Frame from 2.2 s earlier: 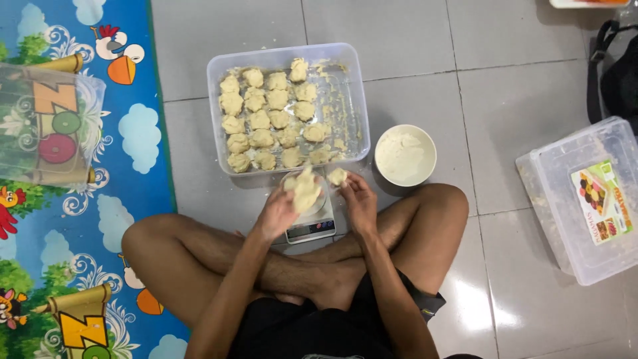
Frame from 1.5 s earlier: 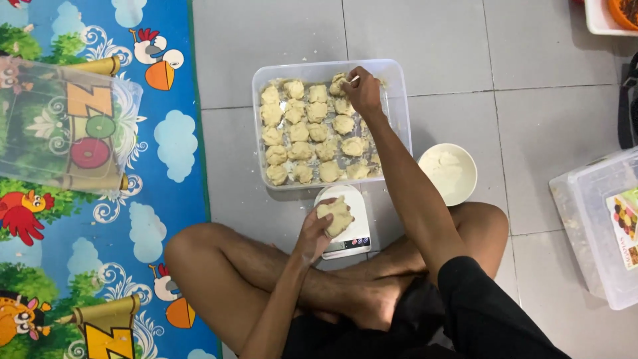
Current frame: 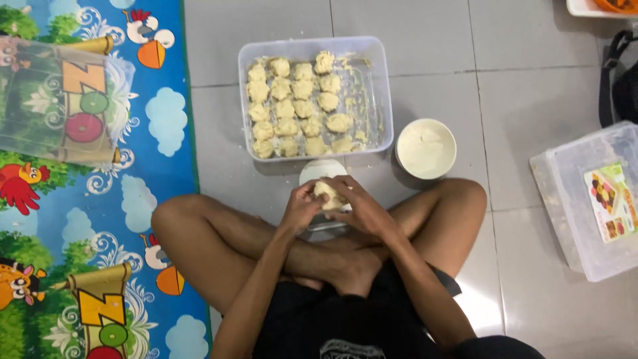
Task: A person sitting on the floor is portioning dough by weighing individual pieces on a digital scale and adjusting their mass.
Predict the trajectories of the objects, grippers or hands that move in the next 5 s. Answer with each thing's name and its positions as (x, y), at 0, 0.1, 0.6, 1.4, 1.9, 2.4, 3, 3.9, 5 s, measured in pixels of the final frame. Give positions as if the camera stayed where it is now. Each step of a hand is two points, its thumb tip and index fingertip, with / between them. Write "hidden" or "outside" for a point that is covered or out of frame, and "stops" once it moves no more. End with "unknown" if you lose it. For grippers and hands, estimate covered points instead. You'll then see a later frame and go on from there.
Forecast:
pale dough lump: (328, 194) (326, 194) (325, 194) (301, 183) (289, 183) (292, 181) stops
pale dough portion: hidden hidden hidden (344, 206) (343, 185) (326, 186) (324, 186) (327, 184) (328, 182)
left hand: (330, 196)/(326, 181) (326, 194)/(322, 182) (325, 193)/(321, 183) (301, 178)/(300, 170) (283, 178)/(283, 169) (279, 179)/(283, 167) (282, 179)/(284, 165) stops
right hand: (329, 216)/(320, 177) (326, 209)/(326, 180) (329, 201)/(332, 187) (337, 212)/(345, 193) (343, 196)/(335, 180) (326, 196)/(324, 186) (325, 195)/(327, 188) (330, 193)/(331, 182) (331, 189)/(334, 171)

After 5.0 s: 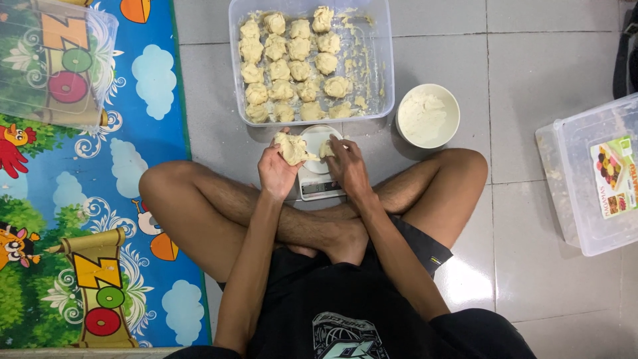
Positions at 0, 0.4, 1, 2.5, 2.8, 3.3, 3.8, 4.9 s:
pale dough lump: (291, 149) (292, 148) (294, 146) (309, 151) (295, 151) (284, 150) (291, 147) (290, 147)
left hand: (277, 145)/(284, 129) (278, 146)/(285, 127) (286, 148)/(288, 127) (317, 156)/(310, 140) (299, 149)/(296, 139) (278, 144)/(280, 139) (282, 141)/(286, 136) (276, 143)/(286, 133)
right hand: (329, 157)/(332, 138) (325, 163)/(327, 142) (329, 156)/(330, 154) (321, 165)/(325, 148) (312, 167)/(313, 156) (341, 161)/(344, 145) (330, 155)/(334, 150) (344, 154)/(343, 147)

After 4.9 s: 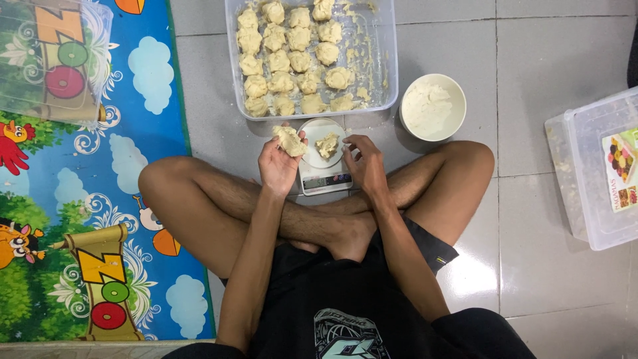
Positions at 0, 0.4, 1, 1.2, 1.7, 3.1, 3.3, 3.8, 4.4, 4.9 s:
pale dough lump: (290, 141) (291, 141) (292, 142) (297, 139) (310, 136) (321, 138) (321, 138) (321, 138) (321, 145) (266, 128)
pale dough portion: (326, 146) (326, 149) (372, 98) (372, 88) (370, 100) stops
small dough scrap: hidden hidden hidden hidden hidden (364, 154) (368, 143) (377, 142) (344, 147) (325, 144)
left hand: (276, 137)/(286, 126) (276, 139)/(287, 126) (278, 141)/(287, 126) (286, 138)/(290, 123) (307, 144)/(300, 130) (299, 132)/(301, 120) (270, 133)/(272, 124) (279, 134)/(275, 121) (317, 145)/(312, 140) (258, 130)/(257, 133)
right hand: (345, 148)/(344, 140) (323, 159)/(328, 129) (358, 103)/(366, 88) (369, 92)/(367, 74) (326, 163)/(317, 111) (364, 153)/(365, 147) (373, 144)/(373, 138) (385, 144)/(384, 133) (339, 154)/(347, 143) (374, 145)/(388, 128)

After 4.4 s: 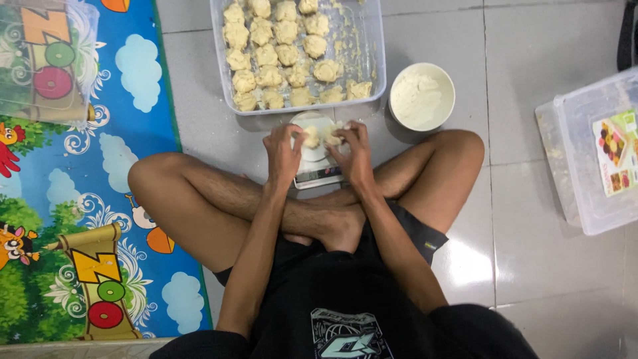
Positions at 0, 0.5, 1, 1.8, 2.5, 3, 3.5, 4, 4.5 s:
pale dough lump: (310, 137) (254, 120) (255, 122) (311, 141) (323, 136) (319, 143) (301, 128) (310, 144) (315, 144)
small dough scrap: (333, 138) (314, 135) (314, 135) hidden hidden hidden (353, 130) stops
left hand: (307, 137)/(301, 132) (246, 123)/(246, 126) (245, 124)/(246, 126) (306, 138)/(301, 129) (315, 139)/(313, 124) (313, 140)/(314, 132) (297, 131)/(299, 120) (320, 151)/(309, 138) (281, 128)/(279, 118)
right hand: (328, 145)/(335, 134) (363, 135)/(376, 117) (373, 128)/(383, 116) (310, 152)/(311, 128) (329, 138)/(333, 126) (321, 145)/(321, 140) (362, 140)/(357, 131) (352, 136)/(350, 127) (357, 132)/(354, 125)

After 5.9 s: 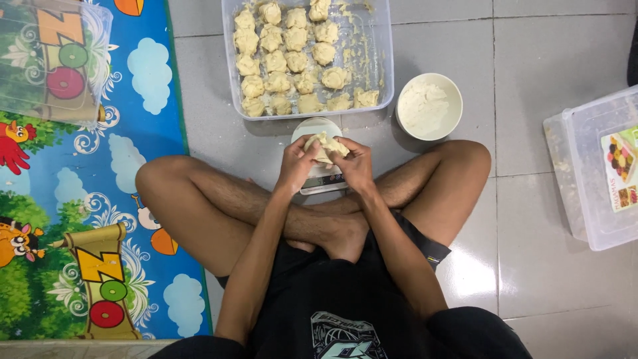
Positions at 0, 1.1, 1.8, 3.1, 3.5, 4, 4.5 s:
pale dough lump: (323, 148) (317, 144) (317, 144) (374, 66) (369, 61) stops
small dough scrap: (338, 149) (357, 142) (353, 141) (382, 138) (345, 146) (317, 140) (273, 99)
left hand: (319, 142)/(322, 137) (287, 138)/(292, 126) (304, 141)/(304, 124) (369, 77)/(371, 58) (341, 137)/(348, 137) (308, 133)/(311, 129) (260, 91)/(253, 80)
right hand: (327, 152)/(330, 138) (354, 141)/(355, 135) (355, 136)/(353, 131) (381, 140)/(381, 125) (340, 150)/(344, 137) (316, 143)/(313, 129) (286, 109)/(285, 99)

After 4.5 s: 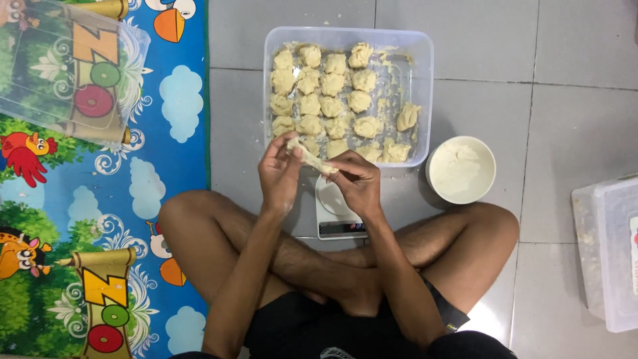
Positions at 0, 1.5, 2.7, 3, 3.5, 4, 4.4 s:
small dough scrap: (311, 158) (279, 105) (276, 108) (276, 107) (276, 107) (308, 131) (333, 150)
left hand: (299, 148)/(292, 133) (277, 108)/(277, 99) (278, 110)/(278, 99) (279, 110)/(279, 99) (278, 108)/(279, 97) (276, 108)/(277, 86) (329, 156)/(324, 144)
right hand: (324, 170)/(324, 161) (363, 55)/(363, 53) (367, 51)/(369, 39) (364, 59)/(367, 47) (382, 54)/(384, 42) (367, 85)/(362, 78) (330, 157)/(332, 138)

